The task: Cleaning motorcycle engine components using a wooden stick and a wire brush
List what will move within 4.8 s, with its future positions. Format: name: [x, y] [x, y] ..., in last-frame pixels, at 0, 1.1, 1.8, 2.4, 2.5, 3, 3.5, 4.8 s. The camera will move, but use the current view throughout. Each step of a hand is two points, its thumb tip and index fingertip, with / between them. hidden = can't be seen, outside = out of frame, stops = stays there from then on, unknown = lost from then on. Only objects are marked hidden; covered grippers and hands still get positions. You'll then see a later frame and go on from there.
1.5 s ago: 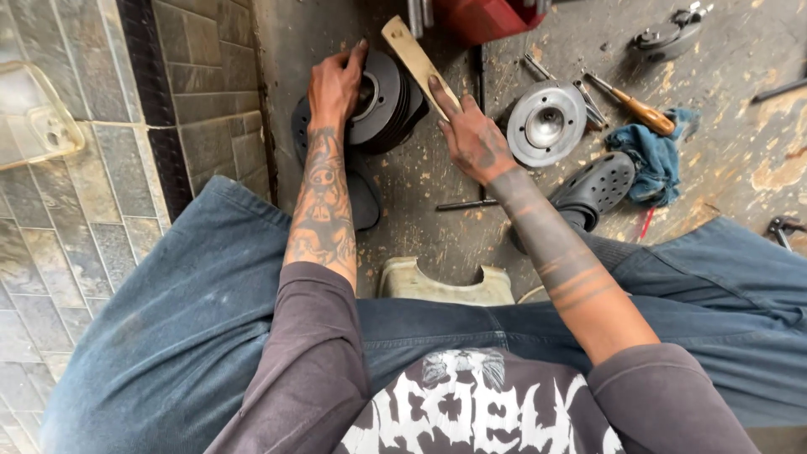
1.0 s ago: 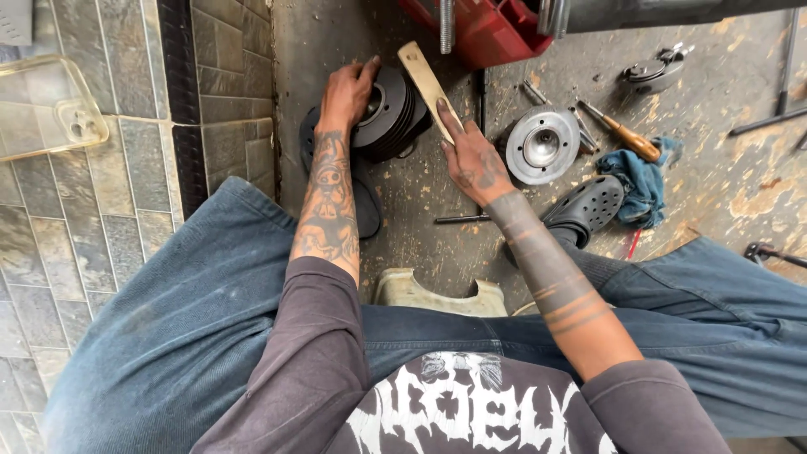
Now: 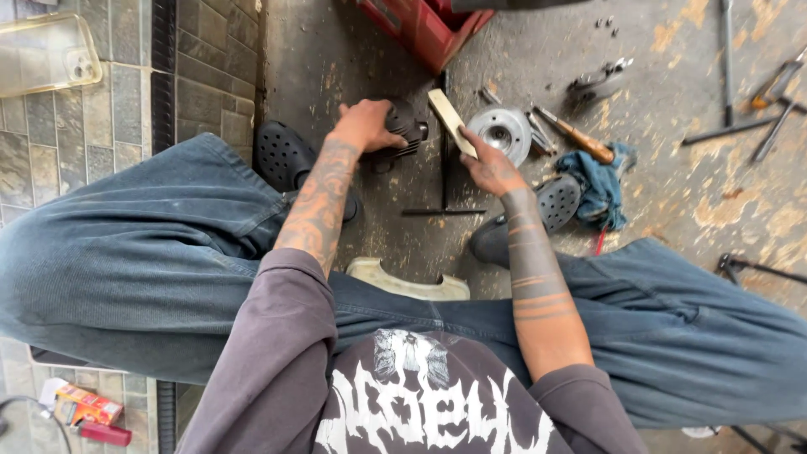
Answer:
wooden-handled wire brush: [451, 122] [413, 114] [426, 138] [414, 110] [419, 109] [418, 125] [419, 134] [418, 136]
left hand: [403, 141]/[387, 113] [401, 146]/[382, 141] [405, 146]/[385, 139] [403, 142]/[384, 136] [401, 139]/[383, 131] [398, 140]/[381, 135] [402, 148]/[383, 143] [398, 141]/[379, 135]
right hand: [458, 160]/[457, 128] [421, 153]/[421, 123] [433, 178]/[432, 145] [427, 146]/[423, 116] [432, 149]/[429, 117] [431, 154]/[431, 127] [428, 163]/[427, 137] [426, 175]/[427, 142]

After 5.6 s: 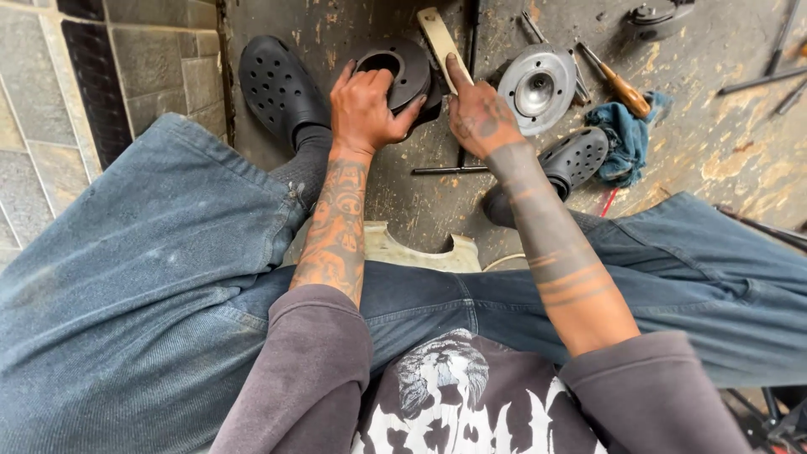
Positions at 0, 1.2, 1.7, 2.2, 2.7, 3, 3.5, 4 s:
wooden-handled wire brush: [444, 50] [450, 68] [448, 51] [451, 42] [456, 81] [443, 44] [451, 58] [458, 86]
right hand: [457, 102]/[455, 60] [461, 128]/[461, 84] [467, 103]/[464, 59] [467, 104]/[464, 59] [466, 131]/[468, 87] [455, 105]/[456, 59] [465, 122]/[465, 79] [470, 143]/[469, 96]

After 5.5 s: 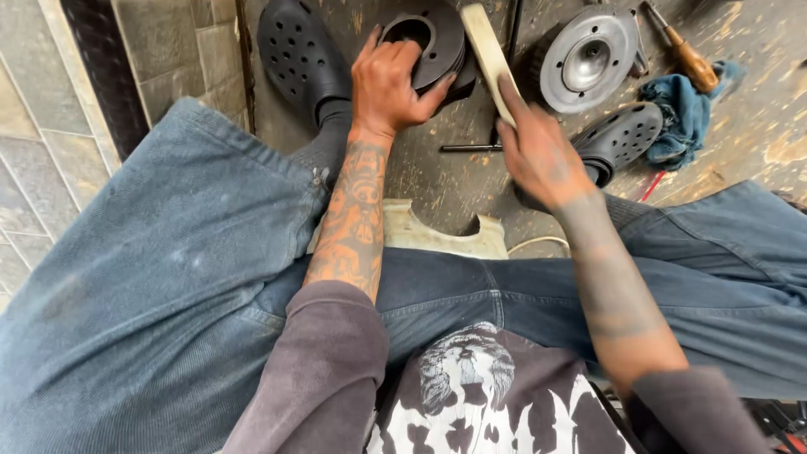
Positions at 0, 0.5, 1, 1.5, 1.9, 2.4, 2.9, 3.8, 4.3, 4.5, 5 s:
dark finned engine cylinder: [426, 48] [417, 45] [426, 52] [432, 45] [443, 40] [421, 25] [421, 18] [414, 20] outside outside outside
wooden-handled wire brush: [490, 62] [568, 120] [562, 129] [571, 134] [575, 132] [576, 135] [590, 130] [598, 136] [586, 133] [584, 129] [595, 137]
left hand: [451, 71]/[416, 57] [424, 64]/[395, 53] [431, 70]/[401, 50] [441, 52]/[412, 31] [458, 37]/outside [494, 43]/[481, 14] [489, 27]/[477, 16] [457, 39]/outside [435, 24]/outside [446, 62]/outside [415, 65]/outside
right hand: [500, 123]/[504, 70] [584, 177]/[594, 123] [579, 183]/[587, 133] [585, 185]/[597, 136] [586, 184]/[602, 135] [582, 187]/[607, 136] [593, 185]/[618, 135] [597, 187]/[627, 141] [593, 186]/[616, 138] [591, 183]/[611, 135] [598, 188]/[627, 140]

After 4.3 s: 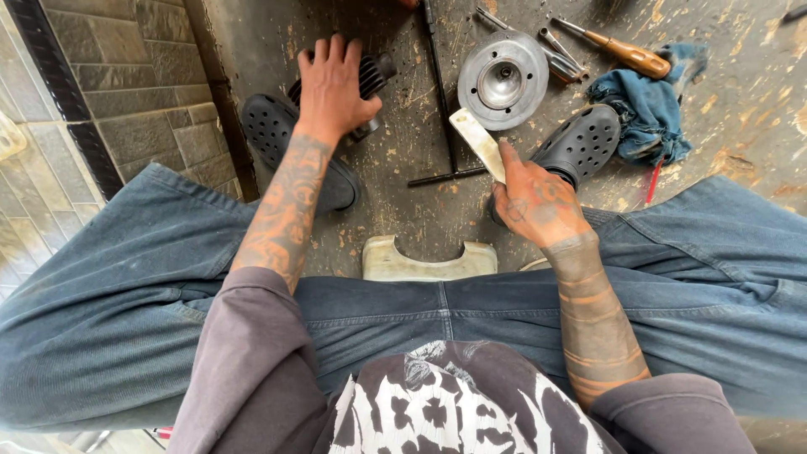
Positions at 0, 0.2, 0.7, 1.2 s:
dark finned engine cylinder: [343, 83] [348, 77] [347, 76] [364, 124]
left hand: [369, 96]/[352, 46] [384, 119]/[362, 40] [362, 127]/[372, 44] [359, 145]/[358, 78]

